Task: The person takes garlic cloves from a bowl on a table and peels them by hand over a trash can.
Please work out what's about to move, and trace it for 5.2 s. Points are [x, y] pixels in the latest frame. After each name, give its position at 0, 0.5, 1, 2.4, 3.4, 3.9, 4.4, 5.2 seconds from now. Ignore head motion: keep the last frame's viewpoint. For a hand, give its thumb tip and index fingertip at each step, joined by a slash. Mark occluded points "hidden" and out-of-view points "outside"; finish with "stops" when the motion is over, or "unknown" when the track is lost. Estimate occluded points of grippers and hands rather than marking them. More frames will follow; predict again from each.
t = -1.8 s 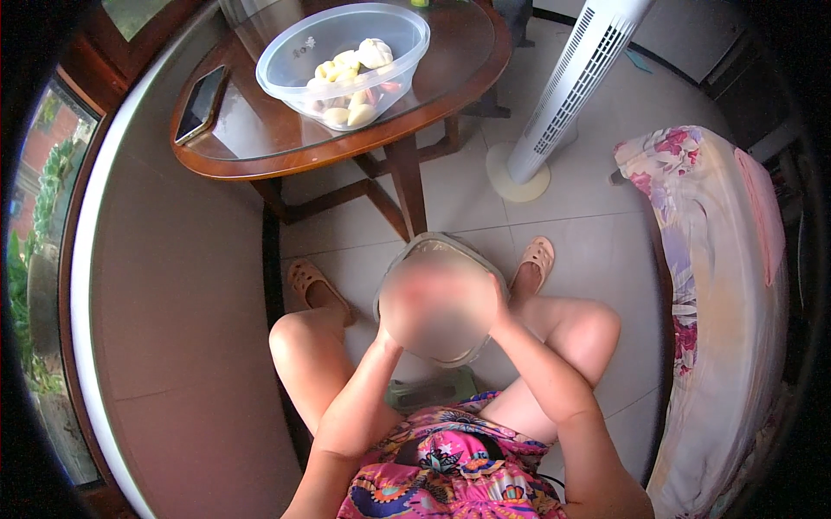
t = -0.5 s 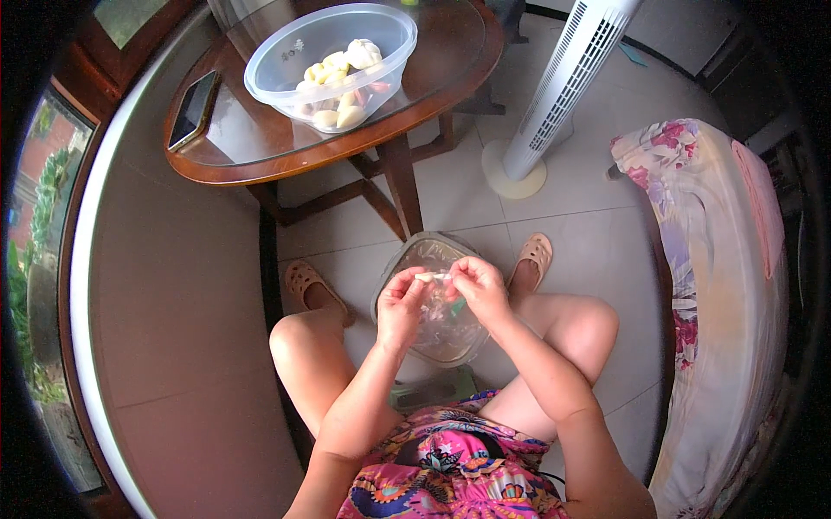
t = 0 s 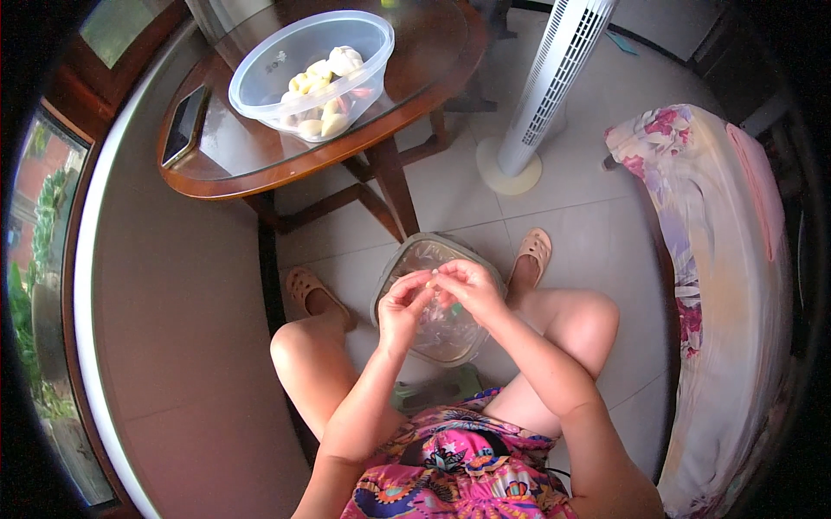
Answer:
left hand: [429, 290]/[427, 276] [430, 291]/[416, 271] [430, 289]/[412, 269] [431, 293]/[414, 271] [430, 294]/[415, 273] [430, 296]/[417, 273] [427, 293]/[422, 274] [411, 285]/[421, 280]
right hand: [440, 275]/[438, 277] [438, 280]/[435, 279] [438, 282]/[434, 281] [437, 282]/[438, 286] [436, 281]/[437, 284] [435, 285]/[438, 286] [435, 285]/[437, 283] [452, 289]/[446, 282]

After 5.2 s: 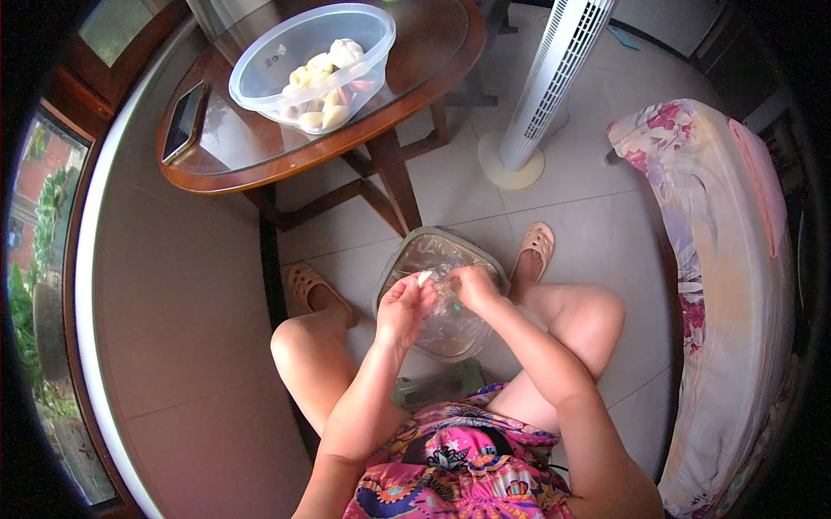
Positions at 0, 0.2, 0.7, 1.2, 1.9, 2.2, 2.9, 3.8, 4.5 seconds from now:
garlic clove: [423, 278] [423, 277] [429, 283] [432, 285] [435, 291] [432, 287] [433, 293] [435, 287] [431, 280]
left hand: [413, 280]/[423, 274] [408, 278]/[420, 274] [416, 280]/[424, 279] [430, 288]/[429, 277] [432, 292]/[435, 282] [429, 289]/[433, 281] [433, 295]/[435, 288] [431, 293]/[435, 283] [430, 288]/[426, 277]
right hand: [455, 284]/[448, 277] [454, 282]/[448, 275] [438, 278]/[433, 275] [439, 285]/[445, 288] [445, 285]/[446, 288] [441, 288]/[443, 289] [437, 295]/[443, 297] [446, 284]/[446, 285] [441, 279]/[439, 276]

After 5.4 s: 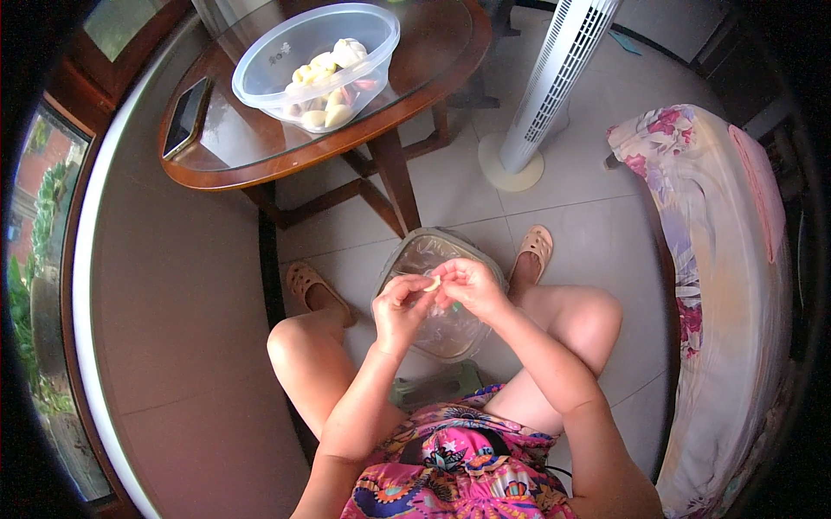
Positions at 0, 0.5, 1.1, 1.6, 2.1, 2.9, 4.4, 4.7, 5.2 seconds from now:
garlic clove: [434, 283] [430, 282] [428, 279] [428, 279] [414, 266] hidden hidden hidden hidden
garlic clove: hidden hidden hidden hidden hidden hidden [429, 271] [430, 280] [428, 293]
left hand: [432, 292]/[428, 283] [433, 292]/[427, 284] [428, 289]/[422, 285] [429, 289]/[422, 282] [406, 275]/[413, 268] [313, 74]/[317, 51] [422, 282]/[424, 267] [424, 291]/[426, 280] [422, 298]/[421, 291]
right hand: [440, 285]/[437, 278] [438, 283]/[434, 276] [439, 277]/[439, 279] [440, 277]/[440, 281] [439, 274]/[443, 277] [435, 285]/[430, 279] [445, 276]/[448, 277] [439, 286]/[443, 285] [439, 295]/[444, 302]

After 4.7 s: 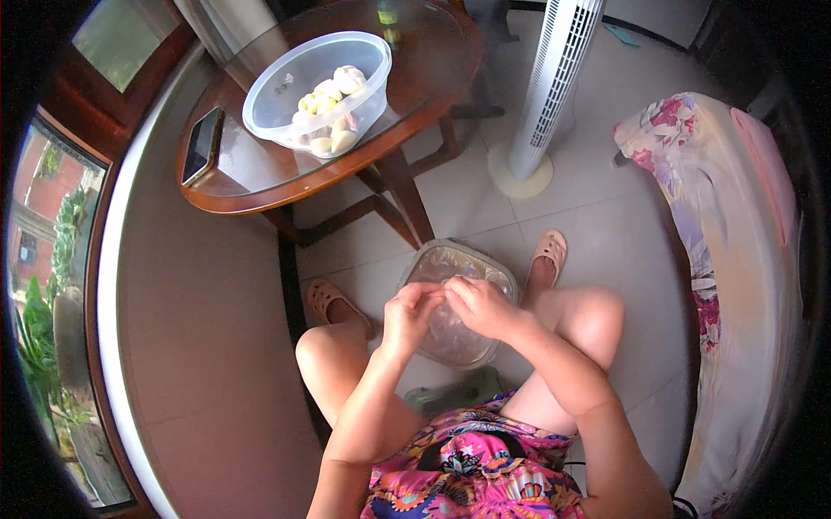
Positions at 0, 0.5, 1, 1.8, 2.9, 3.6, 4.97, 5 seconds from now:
right hand: [451, 293]/[455, 293] [453, 303]/[458, 309] [449, 302]/[459, 316] [454, 297]/[455, 306] [443, 294]/[443, 295] [445, 291]/[448, 296] [451, 291]/[456, 296] [451, 292]/[456, 297]

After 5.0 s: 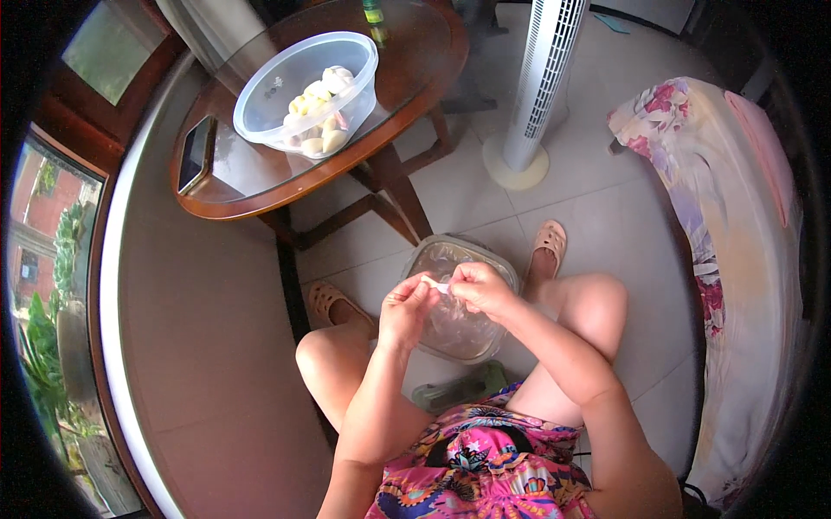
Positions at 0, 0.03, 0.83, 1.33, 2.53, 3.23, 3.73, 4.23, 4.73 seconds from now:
left hand: [426, 286]/[429, 276] [425, 285]/[429, 275] [440, 294]/[441, 283] [428, 284]/[428, 275] [433, 286]/[437, 276] [438, 291]/[439, 282] [434, 291]/[434, 280] [431, 287]/[428, 281] [446, 292]/[439, 284]
right hand: [450, 287]/[456, 292] [450, 287]/[455, 292] [447, 286]/[450, 290] [445, 275]/[444, 281] [444, 283]/[451, 278] [448, 281]/[453, 276] [463, 275]/[464, 273] [450, 275]/[445, 279] [454, 279]/[450, 273]

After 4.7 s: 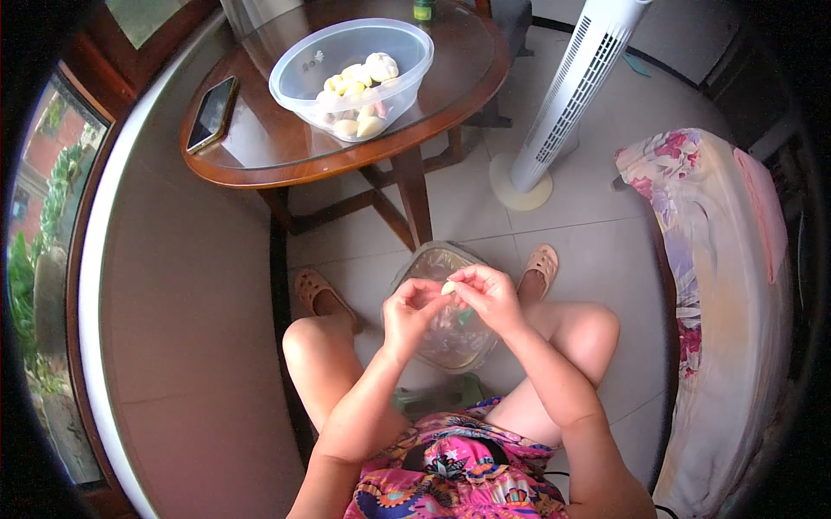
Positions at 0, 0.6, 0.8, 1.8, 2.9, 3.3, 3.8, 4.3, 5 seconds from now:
garlic clove: [448, 288] [442, 286] [444, 285] [448, 285] [434, 281] [426, 280] [437, 285] [439, 288] [443, 316]
left hand: [445, 299]/[440, 289] [445, 294]/[442, 282] [446, 293]/[444, 280] [445, 289]/[448, 282] [422, 283]/[435, 280] [415, 283]/[425, 279] [425, 286]/[437, 284] [429, 287]/[440, 284] [452, 315]/[454, 321]
right hand: [456, 287]/[452, 280] [454, 289]/[454, 284] [456, 289]/[457, 283] [455, 286]/[458, 288] [458, 294]/[461, 292] [447, 283]/[448, 281] [446, 284]/[447, 282] [454, 283]/[457, 280] [462, 307]/[465, 302]

